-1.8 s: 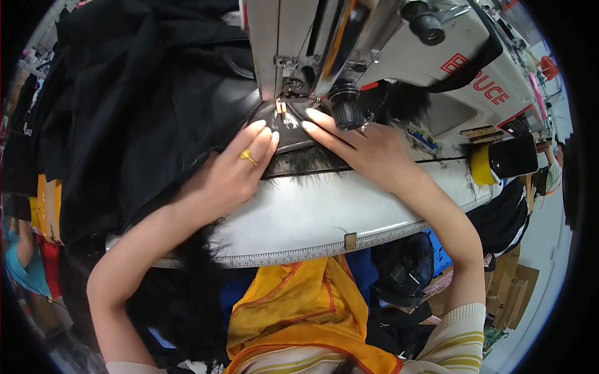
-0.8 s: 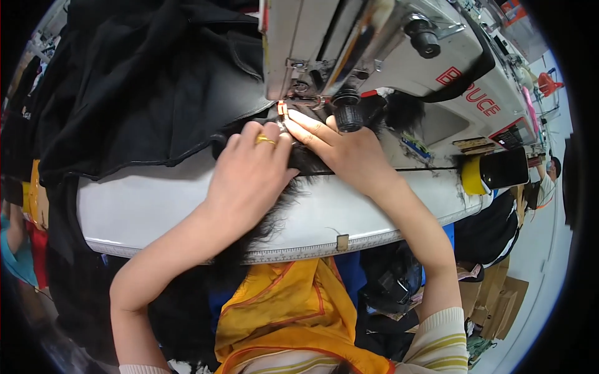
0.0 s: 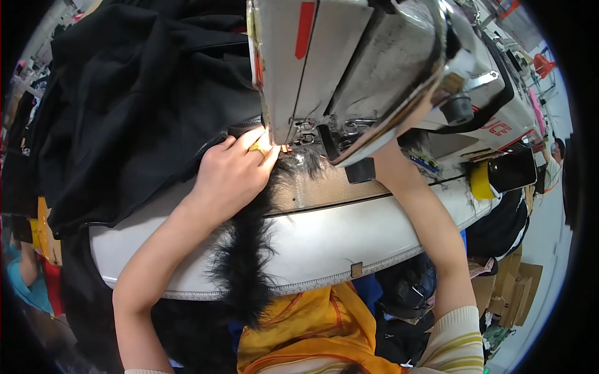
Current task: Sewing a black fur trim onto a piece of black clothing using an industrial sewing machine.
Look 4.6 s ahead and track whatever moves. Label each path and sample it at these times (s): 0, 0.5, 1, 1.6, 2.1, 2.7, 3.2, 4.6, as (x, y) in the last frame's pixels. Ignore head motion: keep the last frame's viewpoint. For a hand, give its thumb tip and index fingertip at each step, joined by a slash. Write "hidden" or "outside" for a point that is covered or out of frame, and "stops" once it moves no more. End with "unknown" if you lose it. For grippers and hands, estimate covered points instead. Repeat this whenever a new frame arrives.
black garment: (150, 112) (138, 119) (135, 123) (136, 123) (130, 143) (126, 130) (135, 136) (139, 122)
black fur trim: (248, 243) (236, 245) (239, 251) (238, 245) (231, 274) (223, 250) (217, 245) (231, 238)
left hand: (261, 165)/(271, 145) (255, 161)/(258, 149) (255, 170)/(266, 146) (262, 155)/(264, 145) (252, 193)/(261, 170) (257, 161)/(267, 142) (245, 148)/(255, 134) (258, 156)/(263, 146)
right hand: (345, 140)/(343, 134) (336, 142)/(331, 141) (345, 139)/(331, 130) (342, 126)/(337, 120) (328, 168)/(303, 157) (350, 136)/(331, 127) (348, 128)/(332, 116) (351, 141)/(336, 136)

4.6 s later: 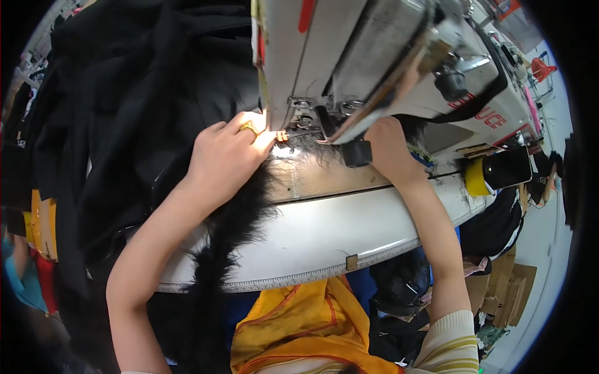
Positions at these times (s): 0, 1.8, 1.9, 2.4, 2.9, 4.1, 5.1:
black garment: (140, 108) (145, 109) (143, 111) (134, 96) (125, 156) (140, 150) (144, 102)
black fur trim: (229, 229) (243, 173) (243, 181) (211, 158) (248, 195) (195, 282) (190, 243)
left hand: (260, 146)/(266, 137) (253, 199)/(270, 160) (252, 222)/(275, 185) (116, 198)/(122, 155) (247, 178)/(244, 167) (234, 208)/(252, 186) (241, 152)/(259, 139)
right hand: (355, 136)/(340, 130) (344, 129)/(336, 123) (343, 133)/(334, 126) (330, 153)/(295, 138) (333, 164)/(310, 151) (323, 159)/(292, 155) (343, 118)/(340, 113)

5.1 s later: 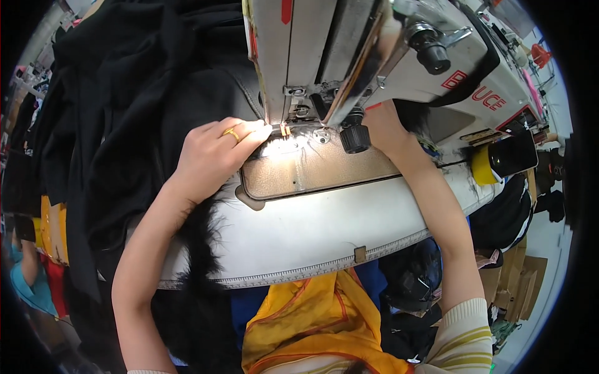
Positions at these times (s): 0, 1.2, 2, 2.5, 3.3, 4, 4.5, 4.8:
black garment: (150, 103) (159, 108) (163, 117) (180, 90) (163, 111) (171, 97) stops
black fur trim: (199, 238) (236, 225) (238, 236) (248, 223) (223, 238) (246, 218) (233, 220) (237, 237)
left hand: (247, 147)/(264, 134) (260, 139)/(268, 131) (259, 158)/(254, 158) (267, 140)/(265, 130) (252, 161)/(251, 154) (276, 141)/(272, 135) (271, 138)/(259, 138) (256, 155)/(258, 145)
right hand: (346, 111)/(343, 106) (376, 99)/(361, 85) (345, 123)/(348, 122) (363, 105)/(362, 98) (350, 121)/(338, 117) (380, 102)/(379, 94) (372, 96)/(352, 83) (362, 114)/(346, 100)

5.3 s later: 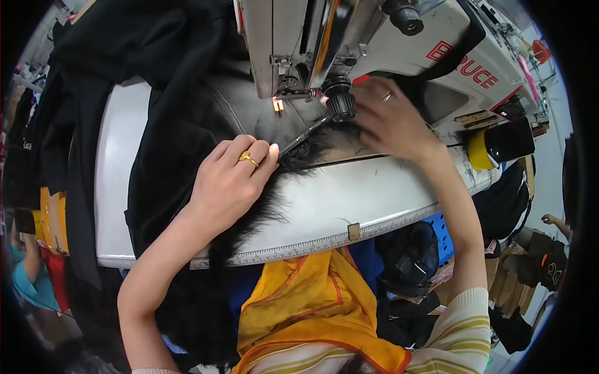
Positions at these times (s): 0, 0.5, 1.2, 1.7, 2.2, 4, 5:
black garment: (178, 79) (174, 84) (183, 62) (180, 74) (178, 71) (167, 128) (143, 65)
black fur trim: (245, 224) (206, 220) (232, 199) (225, 198) (228, 197) (237, 195) (177, 147)
left hand: (265, 170)/(276, 150) (257, 146)/(261, 135) (260, 125)/(265, 115) (259, 118)/(267, 109) (267, 124)/(264, 115) (111, 185)/(97, 136) (110, 155)/(118, 126)
right hand: (360, 127)/(327, 107) (339, 125)/(311, 111) (342, 98)/(342, 75) (338, 96)/(342, 95) (339, 105)/(333, 102) (285, 151)/(269, 130) (320, 136)/(299, 113)

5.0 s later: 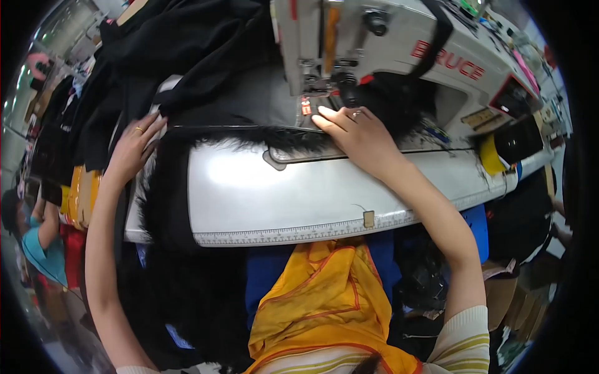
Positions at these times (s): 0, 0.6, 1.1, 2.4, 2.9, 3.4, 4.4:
black garment: (192, 70) (206, 75) (218, 64) (217, 73) (224, 60) (216, 66) (193, 71)
black fur trim: (215, 140) (296, 149) (297, 131) (316, 137) (324, 121) (322, 127) (267, 140)
left hand: (151, 144)/(163, 120) (273, 142)/(277, 132) (287, 123)/(288, 115) (280, 133)/(281, 124) (286, 127)/(288, 113) (279, 126)/(283, 116) (226, 93)/(217, 97)
right hand: (337, 139)/(320, 118) (343, 127)/(333, 116) (362, 105)/(357, 96) (350, 131)/(339, 125) (367, 118)/(365, 118) (357, 117)/(353, 115) (266, 201)/(226, 198)

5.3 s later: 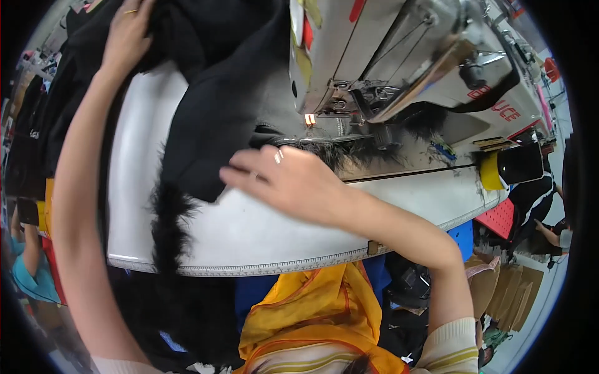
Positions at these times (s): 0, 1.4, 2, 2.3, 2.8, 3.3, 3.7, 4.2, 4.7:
black garment: (206, 65) (190, 91) (185, 55) (180, 50) (172, 58) (191, 56) (185, 50) (183, 59) (185, 47)
black fur trim: (171, 220) (271, 223) (242, 226) (242, 221) (247, 227) (255, 219) (258, 210) (248, 227) (247, 213)
left hand: (138, 32)/outside (286, 173)/(292, 162) (287, 128)/(290, 121) (272, 130)/(273, 120) (278, 143)/(293, 126) (284, 136)/(297, 120) (287, 122)/(299, 109) (290, 161)/(301, 150) (280, 132)/(289, 122)
right hand: (262, 194)/(233, 182) (348, 139)/(321, 125) (360, 107)/(357, 100) (362, 110)/(359, 106) (373, 118)/(360, 115) (371, 105)/(379, 86) (376, 93)/(377, 83) (361, 130)/(335, 115) unknown

